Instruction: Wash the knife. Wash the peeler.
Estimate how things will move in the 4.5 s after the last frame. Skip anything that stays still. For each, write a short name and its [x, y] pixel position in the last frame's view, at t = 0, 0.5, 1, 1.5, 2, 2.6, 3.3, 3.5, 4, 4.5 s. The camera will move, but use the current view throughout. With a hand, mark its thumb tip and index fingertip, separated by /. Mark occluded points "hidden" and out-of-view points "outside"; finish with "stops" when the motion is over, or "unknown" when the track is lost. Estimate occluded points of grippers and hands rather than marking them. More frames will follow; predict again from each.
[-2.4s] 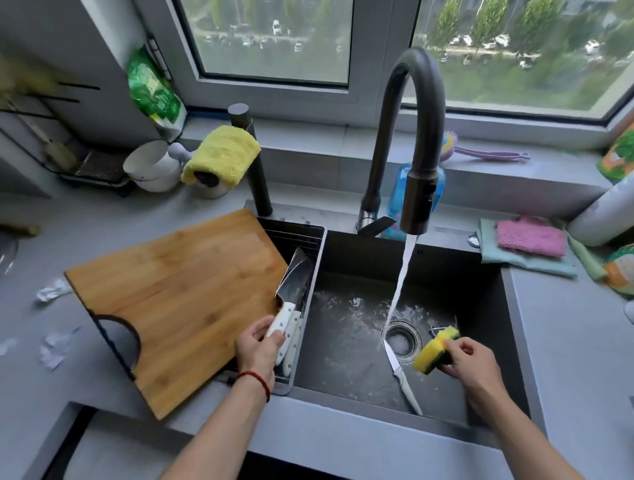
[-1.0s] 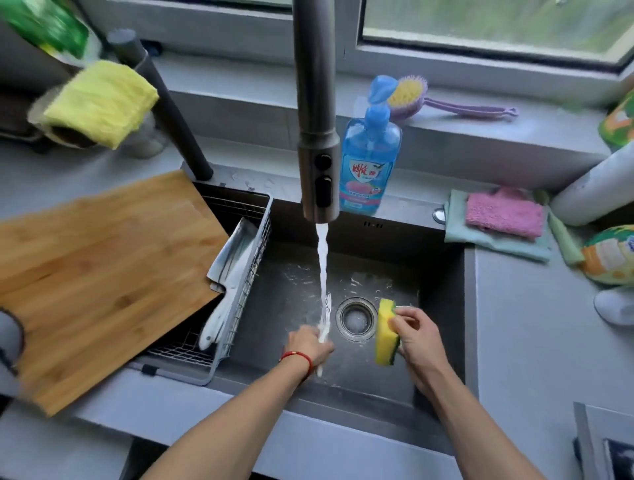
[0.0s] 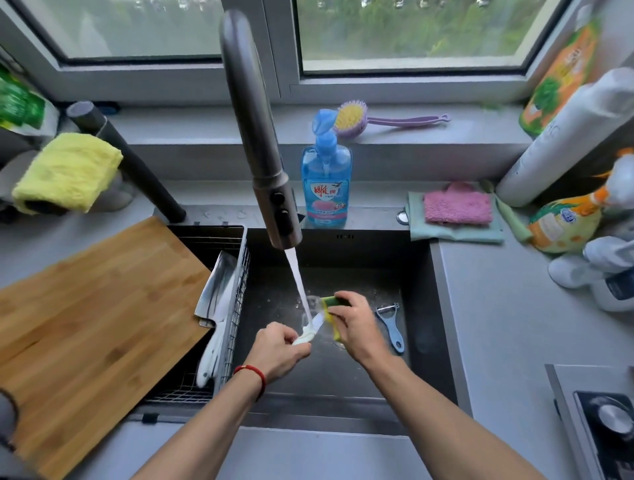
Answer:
small white-handled knife: [311, 330] [298, 337] [309, 327] [308, 326] [314, 327] [317, 336] [229, 295] [220, 307] [218, 322] [218, 322]
blue peeler: [391, 326] [391, 326] [391, 326] [391, 326] [391, 326] [391, 326] [391, 326] [391, 326] [391, 326] [389, 312]
yellow and green sponge: [333, 313] [353, 309] [323, 313] [341, 297] [320, 306] [326, 320] [366, 322] [367, 330] [409, 333] [414, 335]
left hand: [308, 347]/[298, 358] [301, 326]/[307, 342] [298, 329]/[308, 340] [293, 329]/[304, 344] [303, 329]/[314, 343] [330, 326]/[337, 327] [226, 317]/[222, 311] [207, 327]/[206, 306] [324, 372]/[331, 361] [390, 325]/[385, 327]
right hand: [332, 317]/[330, 312] [353, 305]/[351, 295] [328, 324]/[324, 319] [342, 297]/[339, 292] [325, 313]/[321, 307] [330, 312]/[324, 308] [373, 310]/[374, 316] [374, 318]/[366, 321] [411, 312]/[399, 317] [416, 316]/[410, 303]

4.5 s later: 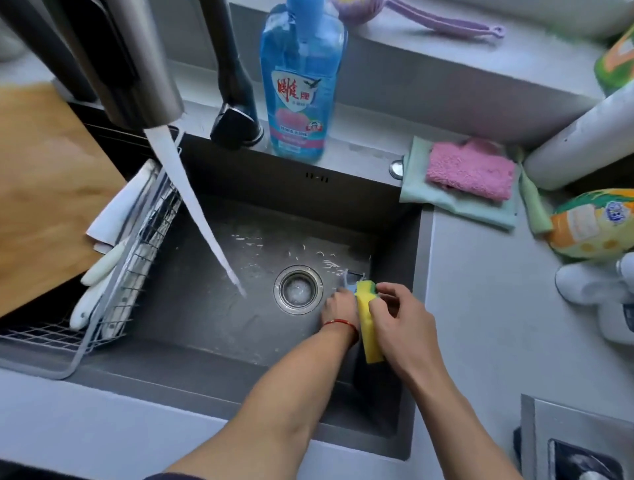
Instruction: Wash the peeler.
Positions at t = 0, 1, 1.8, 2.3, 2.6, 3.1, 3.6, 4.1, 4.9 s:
blue peeler: [350, 283] [166, 305] [207, 301] [233, 292] [225, 294] [227, 285] [232, 271] [193, 296] [140, 288]
yellow and green sponge: [369, 321] [221, 279] [254, 271] [269, 273] [256, 268] [245, 269] [264, 286] [244, 288] [251, 283]
left hand: [347, 297]/[341, 298] [203, 305]/[213, 318] [244, 264]/[220, 311] [239, 260]/[236, 307] [242, 272]/[249, 291] [251, 267]/[263, 268] [228, 269]/[227, 296] [198, 263]/[204, 311] [132, 260]/[150, 304]
right hand: [377, 298]/[375, 280] [218, 284]/[224, 269] [253, 270]/[254, 251] [276, 271]/[272, 261] [259, 275]/[262, 254] [253, 286]/[252, 268] [274, 269]/[260, 267] [257, 254]/[230, 268] [264, 266]/[250, 265]

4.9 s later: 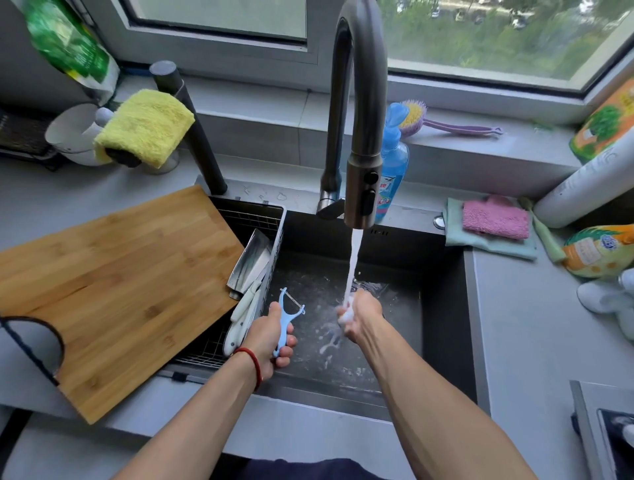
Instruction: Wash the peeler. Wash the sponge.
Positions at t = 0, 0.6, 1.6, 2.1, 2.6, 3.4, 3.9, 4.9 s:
blue peeler: [285, 318] [254, 300] [244, 282] stops
yellow and green sponge: [348, 313] [326, 304] [363, 327] [359, 316] [355, 304] [348, 299] [343, 299] [333, 300]
left hand: [274, 300]/[290, 329] [244, 300]/[260, 310] [352, 310]/[359, 319] unknown
right hand: [355, 300]/[347, 299] [331, 279]/[327, 290] [374, 294]/[358, 310] [405, 289]/[396, 304] [358, 291]/[352, 300] [348, 275]/[343, 288] [345, 265]/[338, 284] [342, 262]/[323, 286]

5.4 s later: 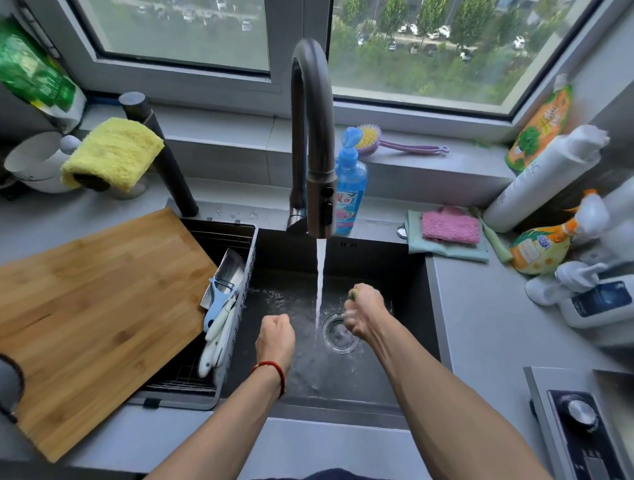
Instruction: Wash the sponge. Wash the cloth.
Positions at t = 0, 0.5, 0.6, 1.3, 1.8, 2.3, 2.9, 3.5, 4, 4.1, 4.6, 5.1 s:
yellow and green sponge: [352, 296] [384, 310] [387, 298] [376, 224] [372, 222] [378, 226] stops
yellow cloth: [113, 153] [113, 153] [113, 153] [113, 153] [113, 153] [113, 153] [85, 115] [320, 320] [319, 309] [317, 309] [319, 315] [308, 317]
left hand: [280, 318]/[286, 321] [303, 324]/[305, 324] [302, 324]/[304, 324] [288, 323]/[289, 320] [274, 328]/[278, 321] [204, 273]/[203, 264] [45, 129]/[48, 88] [305, 297]/[316, 310] [296, 315]/[304, 294] [291, 318]/[302, 295] [313, 331]/[318, 311] [308, 332]/[310, 311]
right hand: [355, 303]/[360, 297] [378, 284]/[382, 295] [384, 274]/[386, 285] [394, 241]/[369, 212] [391, 242]/[379, 218] [313, 311]/[305, 316] [319, 311]/[307, 316] [335, 309]/[335, 308] [337, 292]/[328, 292] [332, 288]/[325, 293] [332, 309]/[325, 281] [313, 231]/[307, 229]

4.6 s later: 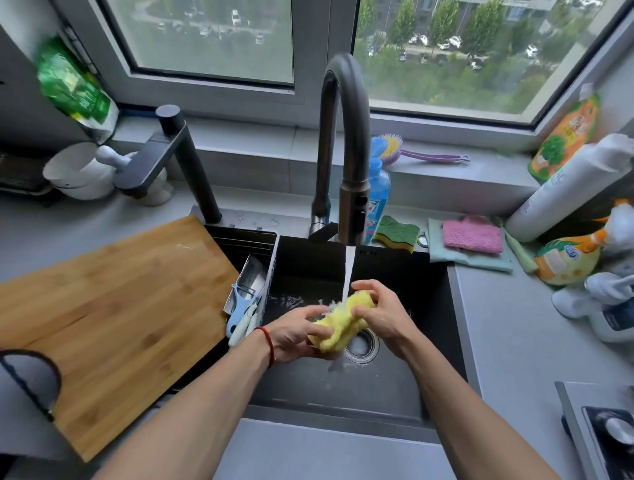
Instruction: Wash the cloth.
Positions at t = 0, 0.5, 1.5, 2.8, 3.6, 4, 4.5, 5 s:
yellow cloth: [342, 323] [330, 324] [366, 335] [359, 340] [365, 318] [353, 340] [352, 329] [352, 333]
left hand: [336, 338]/[341, 319] [331, 339]/[332, 318] [353, 329]/[351, 324] [342, 340]/[346, 336] [343, 318]/[363, 297] [330, 337]/[329, 333] [357, 352]/[350, 350] [360, 354]/[348, 350]
right hand: [355, 316]/[347, 288] [336, 238]/[331, 236] [361, 354]/[370, 352] [355, 350]/[367, 353] [360, 351]/[379, 345] [354, 362]/[363, 360] [362, 324]/[364, 316] [359, 337]/[363, 319]

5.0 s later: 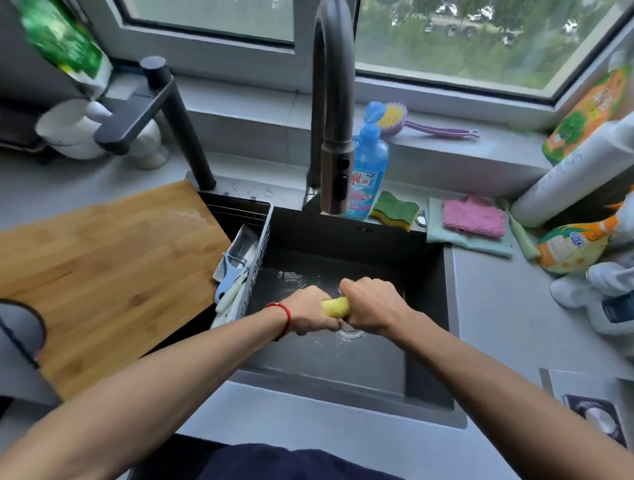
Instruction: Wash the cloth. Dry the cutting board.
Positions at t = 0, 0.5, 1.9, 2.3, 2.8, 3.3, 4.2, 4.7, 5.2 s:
yellow cloth: [336, 307] [264, 304] [198, 270] [210, 290] [224, 270] [185, 279] [90, 238] [145, 204] [71, 191]
wooden cutting board: [109, 277] [109, 277] [109, 277] [109, 277] [109, 277] [109, 277] [109, 277] [116, 292] [33, 314]
left hand: [341, 327]/[330, 323] [263, 310]/[256, 287] [189, 257]/[188, 230] [193, 242]/[178, 222] [143, 237]/[147, 212] [125, 259]/[120, 240] outside [36, 336]/[38, 300] outside
right hand: [343, 310]/[348, 293] [270, 299]/[269, 314] [195, 271]/[210, 259] [204, 257]/[213, 266] [273, 243]/[252, 250] [193, 282]/[187, 283] [94, 230]/[84, 214] [150, 226]/[138, 197] [86, 217]/[56, 185]

